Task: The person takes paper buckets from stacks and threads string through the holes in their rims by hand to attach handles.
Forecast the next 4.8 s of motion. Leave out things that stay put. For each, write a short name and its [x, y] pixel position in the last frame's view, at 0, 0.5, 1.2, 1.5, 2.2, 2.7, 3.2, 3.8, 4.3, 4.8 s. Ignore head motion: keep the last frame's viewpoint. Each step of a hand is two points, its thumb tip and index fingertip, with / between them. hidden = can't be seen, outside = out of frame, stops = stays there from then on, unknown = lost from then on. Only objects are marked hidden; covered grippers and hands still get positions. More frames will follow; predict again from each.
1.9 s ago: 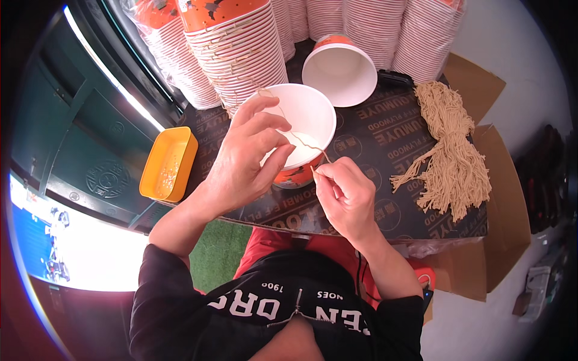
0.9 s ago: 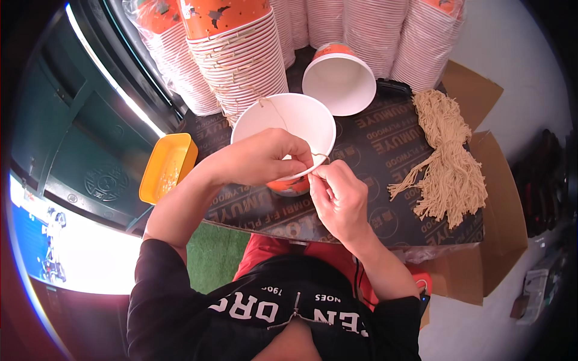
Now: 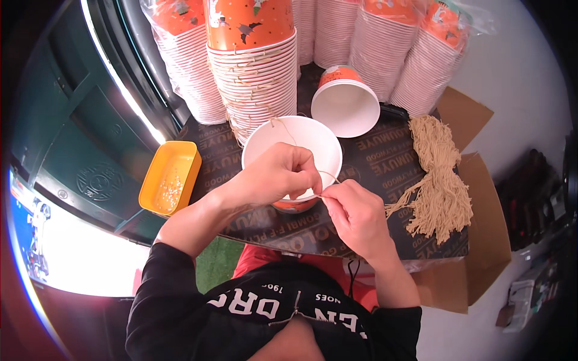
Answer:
piece of tan string: [327, 175] [325, 175] [329, 175] [331, 178] [335, 173] [341, 184] [334, 187] [334, 186] [335, 191] [332, 194]
left hand: [313, 182]/[309, 188] [321, 190]/[320, 193] [326, 185]/[323, 187] [326, 183]/[325, 182] [333, 183]/[329, 181] [340, 188]/[331, 189] [331, 188]/[323, 187] [335, 193]/[326, 190] [333, 207]/[325, 197] [325, 192]/[323, 186]
right hand: [329, 198]/[329, 192] [331, 174]/[325, 161] [335, 184]/[336, 175] [338, 179]/[340, 176] [340, 183]/[342, 180] [346, 192]/[347, 192] [336, 195]/[335, 198] [338, 202]/[337, 201] [346, 197]/[343, 191] [342, 200]/[339, 192]

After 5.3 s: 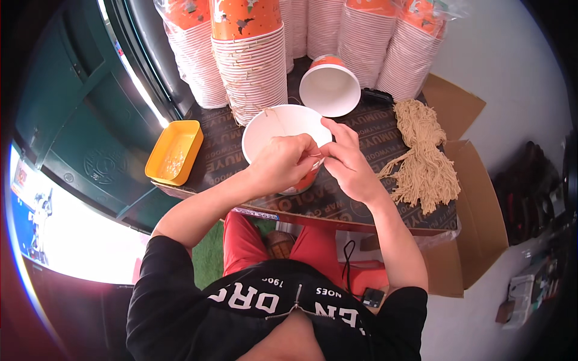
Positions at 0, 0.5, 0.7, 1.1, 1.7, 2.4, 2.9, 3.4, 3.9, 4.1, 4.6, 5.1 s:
left hand: [312, 159]/[310, 155] [315, 158]/[311, 155] [315, 158]/[311, 156] [310, 155]/[309, 154] [307, 148]/[304, 151] [304, 162]/[301, 158] [307, 167]/[310, 165] [311, 165]/[313, 161] [313, 160]/[318, 151] [312, 160]/[316, 153] [313, 160]/[316, 153] [307, 164]/[314, 160]

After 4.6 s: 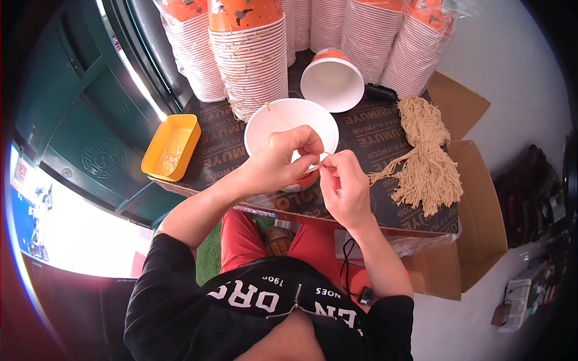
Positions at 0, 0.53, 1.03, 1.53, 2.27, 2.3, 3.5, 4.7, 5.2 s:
orange paper bucket: [292, 143] [291, 142] [292, 142] [292, 141] [291, 142] [290, 142] [292, 143] [253, 144] [145, 39]
piece of tan string: [321, 158] [322, 152] [323, 150] [321, 163] [301, 163] [300, 163] [335, 150] [248, 194] hidden
left hand: [312, 159]/[316, 151] [306, 162]/[314, 159] [308, 167]/[315, 163] [309, 165]/[313, 163] [290, 167]/[292, 164] [289, 167]/[291, 164] [270, 167]/[275, 170] [214, 118]/[206, 121] [156, 26]/[156, 25]
right hand: [321, 168]/[326, 163] [323, 170]/[323, 167] [322, 168]/[321, 167] [328, 157]/[324, 172] [313, 167]/[304, 161] [312, 167]/[306, 162] [338, 165]/[340, 163] [369, 189]/[367, 192] [364, 193]/[364, 196]

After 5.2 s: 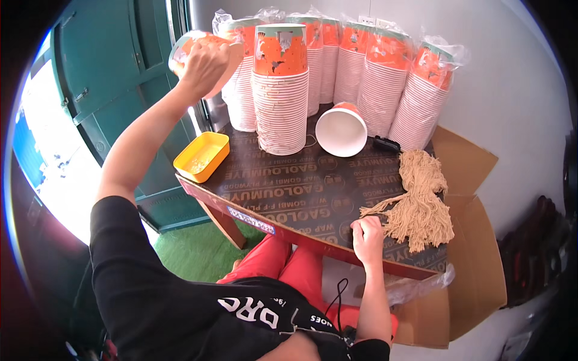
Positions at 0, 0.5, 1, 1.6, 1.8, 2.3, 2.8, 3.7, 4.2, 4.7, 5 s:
orange paper bucket: [206, 63] [231, 15] [271, 25] [279, 51] stops
orange paper bucket: [341, 132] [341, 132] [341, 132] [341, 132] [341, 131] [336, 137] [334, 157] [337, 162] [341, 159] [303, 194] [304, 198]
orange paper bucket: hidden hidden hidden hidden hidden [339, 108] [338, 123] [338, 122] [326, 138] stops
left hand: [216, 57]/[216, 56] [260, 15]/[261, 15] [303, 32]/[301, 35] [334, 103]/[335, 100] [333, 110]/[336, 107] [324, 121]/[329, 115] [314, 141]/[320, 132] [310, 153]/[315, 134] [297, 146]/[305, 136] [256, 189]/[291, 143] [294, 230]/[305, 165]
right hand: [355, 224]/[355, 227] [354, 226]/[355, 228] [356, 227]/[356, 229] [356, 229]/[357, 229] [355, 228]/[356, 228] [356, 228]/[357, 229] [355, 206]/[359, 196] [360, 178]/[356, 171] [371, 172]/[362, 179] [343, 178]/[344, 179] [342, 174]/[343, 168]

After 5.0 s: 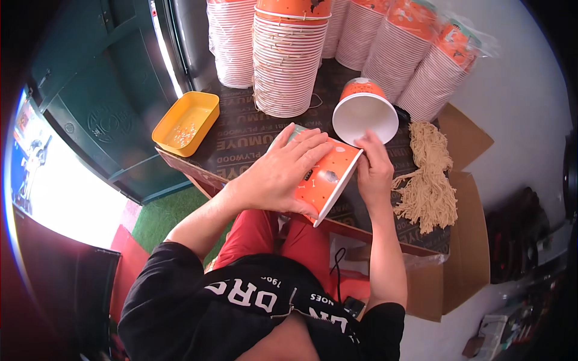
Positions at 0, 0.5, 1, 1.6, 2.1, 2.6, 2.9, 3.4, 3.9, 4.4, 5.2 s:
orange paper bucket: [316, 173] [315, 166] [316, 164] [337, 160] [329, 153] [315, 146] stops
piece of tan string: hidden hidden hidden hidden hidden hidden hidden hidden [397, 183] [385, 193] [354, 214]
left hand: [314, 219]/[330, 141] [325, 211]/[323, 148] [314, 188]/[316, 180] [310, 190]/[313, 182] [283, 175]/[286, 172] [165, 108]/[165, 105] [169, 109]/[165, 110] [194, 113]/[194, 104] [223, 137]/[225, 131] [231, 154]/[236, 148] [299, 211]/[290, 223]
right hand: [363, 149]/[365, 143] [350, 180]/[338, 174] [336, 190]/[333, 181] [316, 198]/[321, 193] [334, 190]/[335, 185] [328, 188]/[329, 173] [383, 204]/[385, 195] [399, 195]/[399, 192] [391, 189]/[391, 187] [349, 218]/[352, 215] [307, 228]/[312, 225]

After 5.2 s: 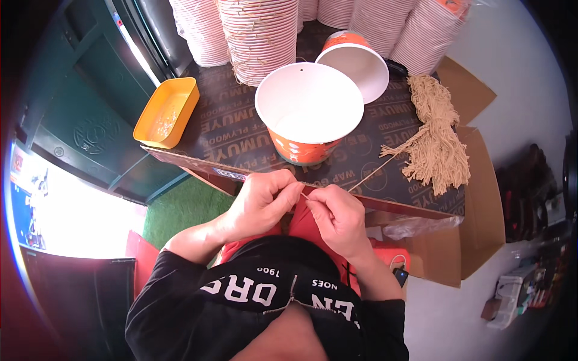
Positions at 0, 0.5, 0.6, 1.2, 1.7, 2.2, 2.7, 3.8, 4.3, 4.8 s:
orange paper bucket: [308, 113] [309, 114] [309, 115] [312, 114] [310, 113] [310, 113] [282, 106] stops
piece of tan string: [361, 181] [374, 168] [376, 167] [376, 165] [377, 163] [374, 164] [366, 150] [364, 127] [363, 127] [383, 130]
left hand: [298, 184]/[290, 199] [281, 141]/[291, 131] [282, 144]/[293, 132] [279, 133]/[290, 122] [306, 130]/[325, 120] [318, 140]/[313, 138] [314, 124]/[301, 125] [330, 118]/[325, 120] [322, 125]/[320, 119] [318, 116]/[319, 109]
right hand: [310, 203]/[315, 199] [335, 167]/[337, 177] [334, 166]/[337, 176] [333, 165]/[334, 174] [330, 159]/[333, 167] [327, 163]/[330, 165] [321, 148]/[321, 144] [339, 123]/[339, 116] [336, 126]/[336, 121] [336, 115]/[331, 104]

